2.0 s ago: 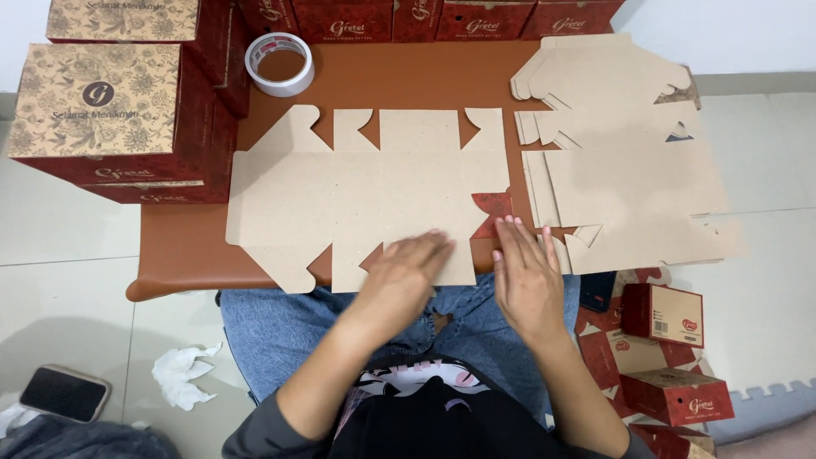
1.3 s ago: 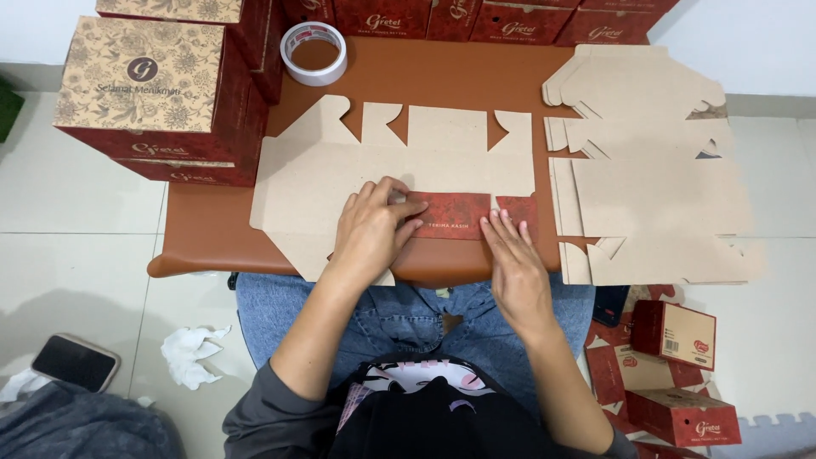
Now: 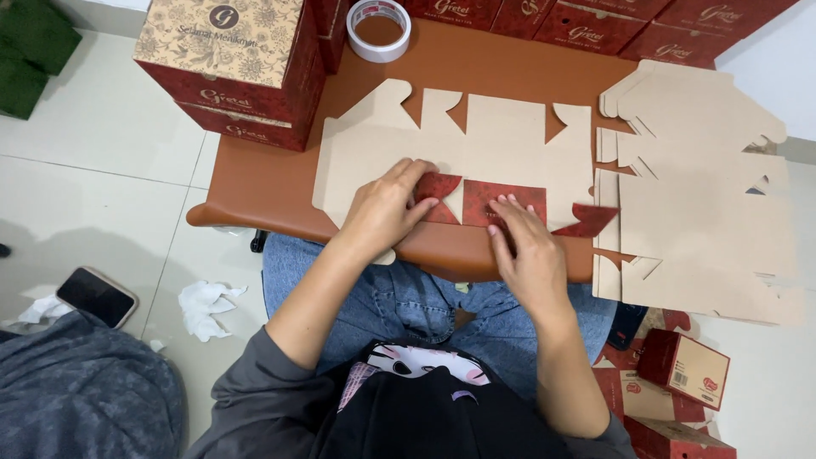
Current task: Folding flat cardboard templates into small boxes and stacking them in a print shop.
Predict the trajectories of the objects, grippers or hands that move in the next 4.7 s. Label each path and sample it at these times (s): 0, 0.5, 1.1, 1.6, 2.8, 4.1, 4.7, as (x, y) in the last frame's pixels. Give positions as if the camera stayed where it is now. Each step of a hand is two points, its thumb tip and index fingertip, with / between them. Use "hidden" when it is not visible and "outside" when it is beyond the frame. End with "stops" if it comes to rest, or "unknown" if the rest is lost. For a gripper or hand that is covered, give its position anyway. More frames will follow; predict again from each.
red and tan cardboard box template: (456, 168) (460, 164) (461, 169) (463, 165) (500, 158) (495, 169) (476, 165)
left hand: (430, 207)/(435, 174) (390, 219)/(403, 204) (365, 210)/(372, 176) (330, 204)/(362, 194) (434, 170)/(427, 122) (458, 244)/(460, 198) (456, 247)/(490, 196)
right hand: (492, 229)/(491, 203) (413, 250)/(413, 210) (402, 256)/(404, 211) (330, 256)/(334, 212) (457, 278)/(485, 241) (510, 261)/(517, 236) (498, 263)/(495, 234)

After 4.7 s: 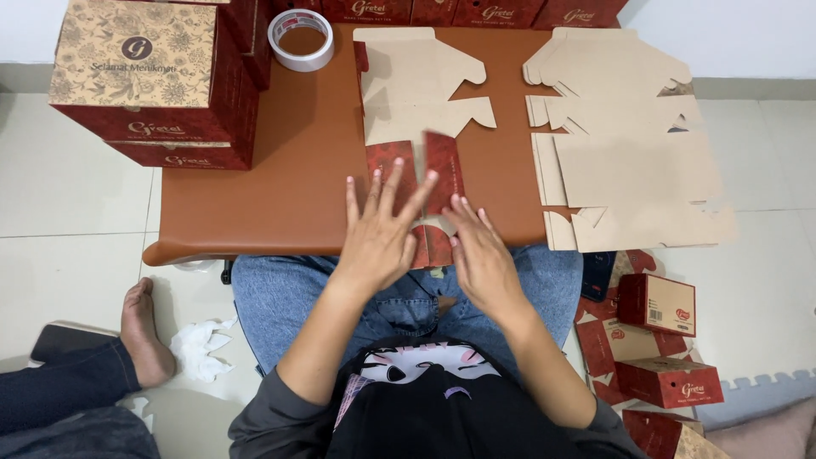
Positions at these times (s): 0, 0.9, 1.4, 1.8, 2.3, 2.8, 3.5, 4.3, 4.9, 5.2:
red and tan cardboard box template: (413, 147) (414, 142) (411, 142) (415, 143) (414, 141) (412, 138) (408, 158) (393, 164) stops
left hand: (411, 230)/(432, 175) (432, 231)/(439, 192) (434, 231)/(437, 195) (434, 231)/(442, 191) (436, 229)/(444, 190) (435, 225)/(435, 180) (379, 177)/(381, 141) (422, 226)/(415, 206) (430, 204)/(434, 206) (437, 203)/(440, 207)
right hand: (453, 237)/(445, 209) (480, 126)/(499, 119) (429, 146)/(434, 122) (444, 114)/(448, 97) (432, 106)/(436, 79) (419, 45)/(425, 30) (491, 249)/(481, 231) (517, 202)/(533, 164) (515, 223)/(506, 221) (487, 215)/(484, 215)

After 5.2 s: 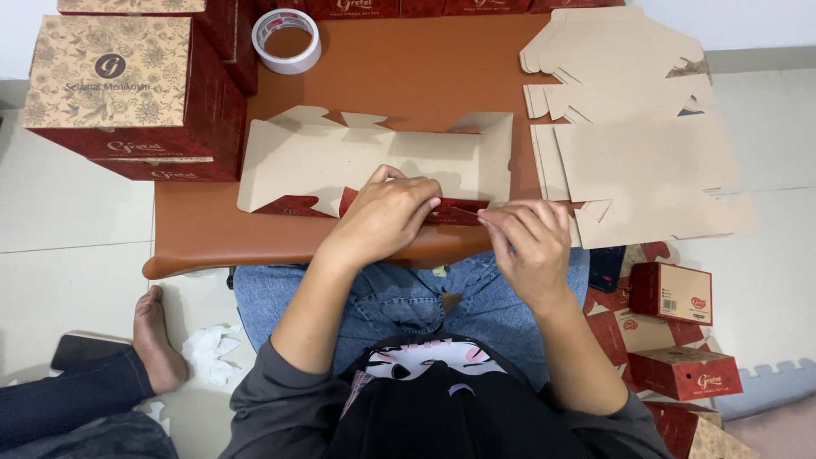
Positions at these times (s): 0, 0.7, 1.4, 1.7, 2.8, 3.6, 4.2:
red and tan cardboard box template: (380, 161) (376, 164) (434, 156) (418, 155) (404, 152) (393, 150) (386, 146)
left hand: (432, 203)/(436, 207) (440, 214)/(441, 219) (356, 193)/(372, 191) (414, 273)/(411, 227) (374, 241)/(367, 246) (366, 226)/(371, 215) (381, 208)/(377, 214)
right hand: (485, 214)/(481, 214) (475, 217)/(471, 219) (498, 248)/(487, 248) (424, 242)/(418, 234) (416, 213)/(419, 211) (463, 176)/(446, 158) (440, 194)/(436, 196)

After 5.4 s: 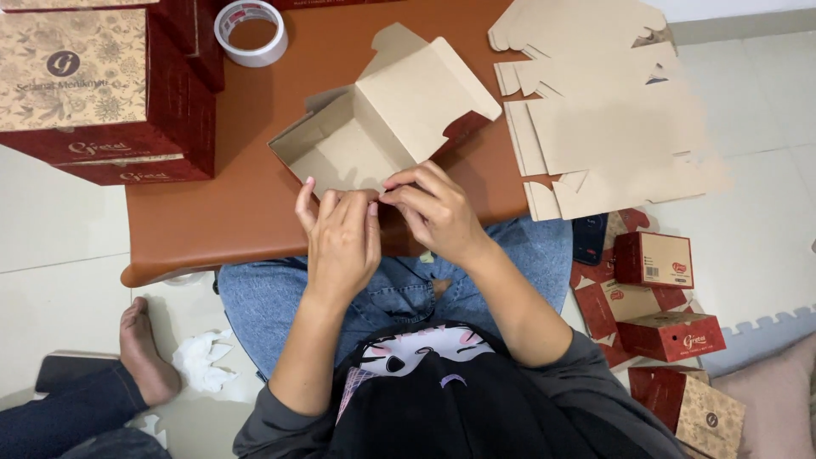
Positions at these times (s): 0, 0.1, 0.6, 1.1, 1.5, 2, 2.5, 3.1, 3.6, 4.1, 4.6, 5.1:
red and tan cardboard box template: (372, 130) (375, 132) (382, 136) (382, 161) (378, 152) (382, 151) (382, 153) (383, 161) (390, 158) (381, 130) (377, 119) (380, 146)
left hand: (371, 202)/(376, 200) (380, 208)/(381, 197) (364, 214)/(384, 192) (347, 219)/(373, 187) (366, 208)/(360, 192) (365, 204)/(360, 200) (390, 207)/(393, 204) (314, 168)/(340, 161) (319, 184)/(346, 170) (255, 10)/(280, 47) (305, 17)/(293, 4) (337, 133)/(304, 78)
right hand: (390, 192)/(386, 200) (399, 190)/(393, 197) (424, 211)/(421, 192) (442, 225)/(424, 200) (417, 208)/(414, 202) (409, 208)/(416, 206) (404, 214)/(414, 210) (430, 219)/(427, 181) (449, 183)/(431, 156) outside/(458, 24) (429, 8)/outside (439, 107)/(450, 44)

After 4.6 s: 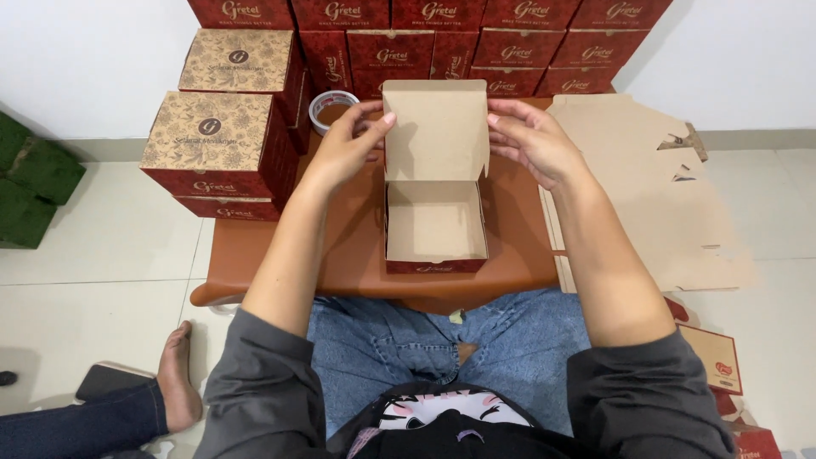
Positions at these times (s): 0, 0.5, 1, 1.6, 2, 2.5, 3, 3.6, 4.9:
red and tan cardboard box template: (436, 198) (439, 220) (443, 231) (448, 230) (450, 228) (443, 228) (440, 226) (439, 223) (230, 23)
left hand: (393, 119)/(382, 107) (407, 207)/(389, 164) (394, 243)/(404, 208) (408, 233)/(397, 188) (389, 255)/(403, 201) (419, 263)/(409, 216) (415, 267)/(423, 241) (413, 265)/(423, 243) (173, 74)/(153, 38)
right hand: (490, 121)/(490, 103) (494, 195)/(507, 149) (497, 242)/(491, 216) (494, 232)/(502, 207) (505, 234)/(502, 212) (496, 248)/(487, 223) (489, 250)/(479, 234) (485, 255)/(478, 234) (288, 91)/(279, 31)

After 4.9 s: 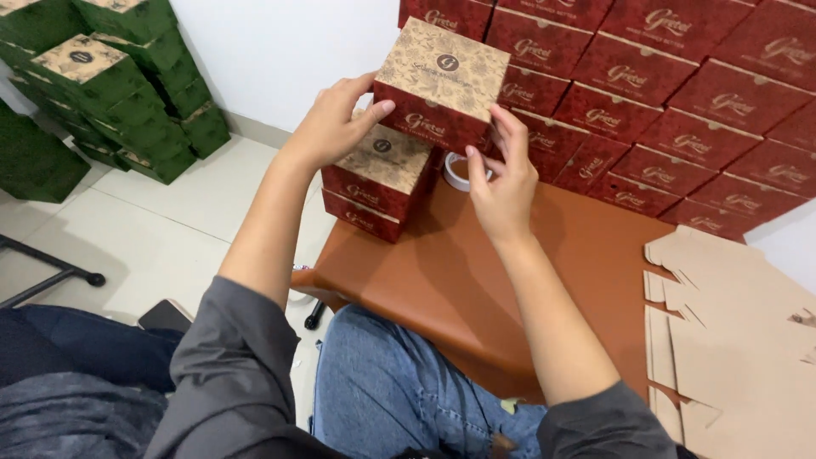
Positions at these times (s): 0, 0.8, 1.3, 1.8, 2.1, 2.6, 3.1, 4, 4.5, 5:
stack of two red floral-lid boxes: (380, 175) (380, 175) (385, 156) (393, 173) (395, 176) (373, 168) stops
flat tan cardboard box template: (746, 344) (746, 344) (746, 344) (746, 344) (746, 344) (746, 344) (798, 394) (795, 391) (785, 383) (591, 298)
left hand: (386, 106)/(381, 74) (385, 98)/(383, 74) (320, 118)/(350, 129) (337, 143)/(358, 152) (329, 148)/(352, 151) (336, 224)/(326, 183) outside/(716, 445) outside/(716, 451) (732, 422)/(748, 429) (495, 326)/(503, 335)
right hand: (470, 153)/(494, 108) (460, 129)/(477, 86) (460, 163)/(467, 160) (461, 158)/(452, 165) (465, 165)/(460, 163) (547, 364)/(563, 313) outside/(729, 456) outside outside (665, 413)/(645, 390)

